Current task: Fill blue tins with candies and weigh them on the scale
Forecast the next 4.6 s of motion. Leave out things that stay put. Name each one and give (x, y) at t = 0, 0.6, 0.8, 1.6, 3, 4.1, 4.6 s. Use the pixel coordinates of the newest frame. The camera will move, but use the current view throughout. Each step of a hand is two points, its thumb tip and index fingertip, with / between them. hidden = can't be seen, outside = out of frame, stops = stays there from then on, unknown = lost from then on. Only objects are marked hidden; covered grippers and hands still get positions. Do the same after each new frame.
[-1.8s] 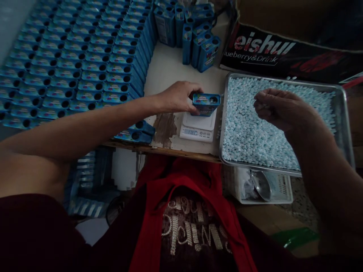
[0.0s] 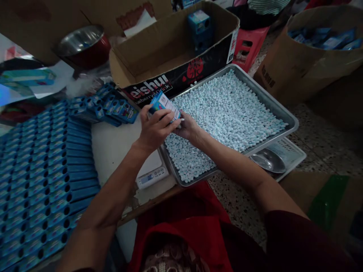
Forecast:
blue candy tin: (166, 109) (130, 152) (131, 158) (106, 174) (147, 127) (129, 148) (133, 159)
handful of pale blue candies: (178, 123) (176, 124) (176, 124) (133, 138) (174, 133) (173, 135) (151, 137)
left hand: (173, 124)/(177, 123) (136, 151)/(125, 145) (137, 163)/(119, 151) (85, 187)/(56, 180) (157, 135)/(163, 134) (136, 148)/(127, 142) (109, 178)/(95, 169)

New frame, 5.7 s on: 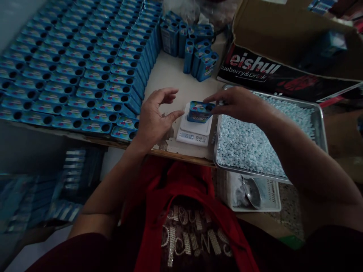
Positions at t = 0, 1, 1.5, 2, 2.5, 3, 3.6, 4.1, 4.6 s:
blue candy tin: (200, 112) (200, 112) (200, 112) (145, 103) (142, 122) (136, 113) stops
blue candy tin: (207, 66) (207, 66) (207, 66) (206, 74) (206, 84) (200, 111) stops
handful of pale blue candies: hidden (230, 103) hidden hidden hidden hidden (230, 102) (214, 101) hidden
left hand: (186, 111)/(178, 91) (190, 114)/(189, 87) (198, 117)/(198, 92) (149, 106)/(156, 97) (148, 128)/(155, 113) (148, 131)/(153, 106) (190, 118)/(187, 95) (184, 121)/(183, 105) (185, 119)/(183, 103)
right hand: (207, 113)/(204, 103) (224, 99)/(227, 100) (209, 91)/(214, 95) unknown

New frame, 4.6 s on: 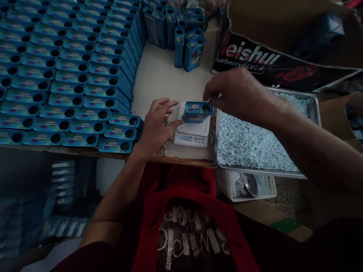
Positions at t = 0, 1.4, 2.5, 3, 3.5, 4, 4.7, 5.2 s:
blue candy tin: (198, 112) (198, 112) (198, 112) (197, 110) (154, 80) (179, 86) (176, 92) (136, 101)
left hand: (181, 121)/(178, 103) (182, 111)/(180, 94) (184, 114)/(186, 92) (192, 111)/(201, 101) (157, 89)/(166, 78) (179, 92)/(185, 82) (186, 102)/(184, 89) (137, 108)/(148, 101)
right hand: (215, 99)/(208, 104) (212, 108)/(207, 106) (205, 108)/(205, 103) (231, 115)/(231, 109) (169, 50)/(175, 70) (189, 89)/(190, 84) (178, 100)/(177, 92) unknown

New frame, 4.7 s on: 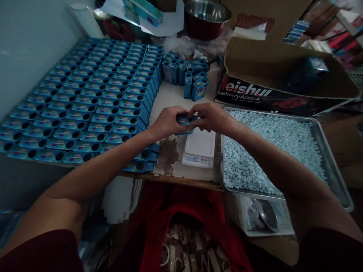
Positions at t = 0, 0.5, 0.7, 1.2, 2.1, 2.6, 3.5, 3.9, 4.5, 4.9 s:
blue candy tin: (186, 122) (154, 128) (151, 133) (152, 136) (152, 136) (152, 136) (152, 136) (152, 136) (152, 136) hidden
blue candy tin: (199, 89) (199, 89) (200, 90) (209, 128) (204, 134) (204, 134) (237, 126) (234, 134) (204, 136) (204, 136)
handful of pale blue candies: hidden hidden hidden hidden (242, 150) (252, 143) (235, 140) hidden hidden hidden
left hand: (193, 128)/(192, 118) (153, 133)/(162, 127) (147, 135)/(161, 130) (158, 133)/(165, 125) (187, 137)/(190, 120) (197, 140)/(200, 117) (239, 133)/(237, 138) (229, 136)/(238, 133) (210, 146)/(203, 127) (195, 137)/(188, 120)

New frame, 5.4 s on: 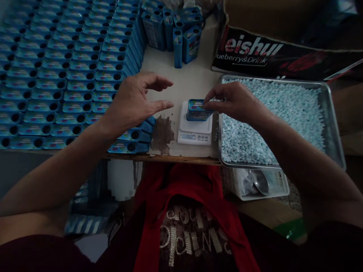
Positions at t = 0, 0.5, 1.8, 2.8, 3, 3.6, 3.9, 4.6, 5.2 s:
blue candy tin: (199, 110) (199, 110) (199, 110) (199, 110) (199, 110) (201, 106) (146, 97) (146, 103) hidden
blue candy tin: (192, 44) (192, 44) (192, 44) (192, 44) (192, 44) (192, 44) (192, 45) (200, 103) (201, 111)
left hand: (185, 107)/(175, 86) (182, 105)/(173, 91) (191, 111)/(188, 93) (189, 111)/(190, 95) (190, 110)/(192, 96) (198, 110)/(207, 101) (150, 98)/(158, 91) (159, 104)/(161, 94) (174, 118)/(177, 104)
right hand: (201, 107)/(208, 104) (200, 108)/(206, 104) (201, 101)/(207, 102) (204, 97)/(208, 106) (203, 98)/(208, 107) (204, 47)/(205, 66) (197, 45)/(193, 41) (207, 101)/(207, 103) (241, 112)/(247, 102)

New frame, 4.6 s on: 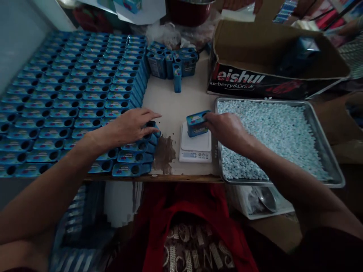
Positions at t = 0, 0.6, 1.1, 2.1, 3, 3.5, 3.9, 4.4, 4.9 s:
blue candy tin: (150, 127) hidden hidden (140, 125) hidden hidden hidden hidden hidden
blue candy tin: (199, 124) (200, 133) stops
handful of pale blue candies: hidden (237, 131) (226, 119) (209, 124) (230, 133) (241, 137) (217, 122) hidden hidden
left hand: (163, 128)/(163, 117) (176, 141)/(179, 126) (181, 138)/(183, 124) (189, 139)/(189, 121) (185, 139)/(182, 123) (186, 136)/(184, 121) (194, 139)/(189, 122) stops
right hand: (205, 122)/(205, 123) (236, 130)/(241, 122) (218, 120)/(222, 118) (211, 125)/(203, 124) (228, 127)/(226, 126) (238, 139)/(239, 139) (213, 127)/(210, 126) (205, 125)/(203, 125) (206, 125)/(200, 124)

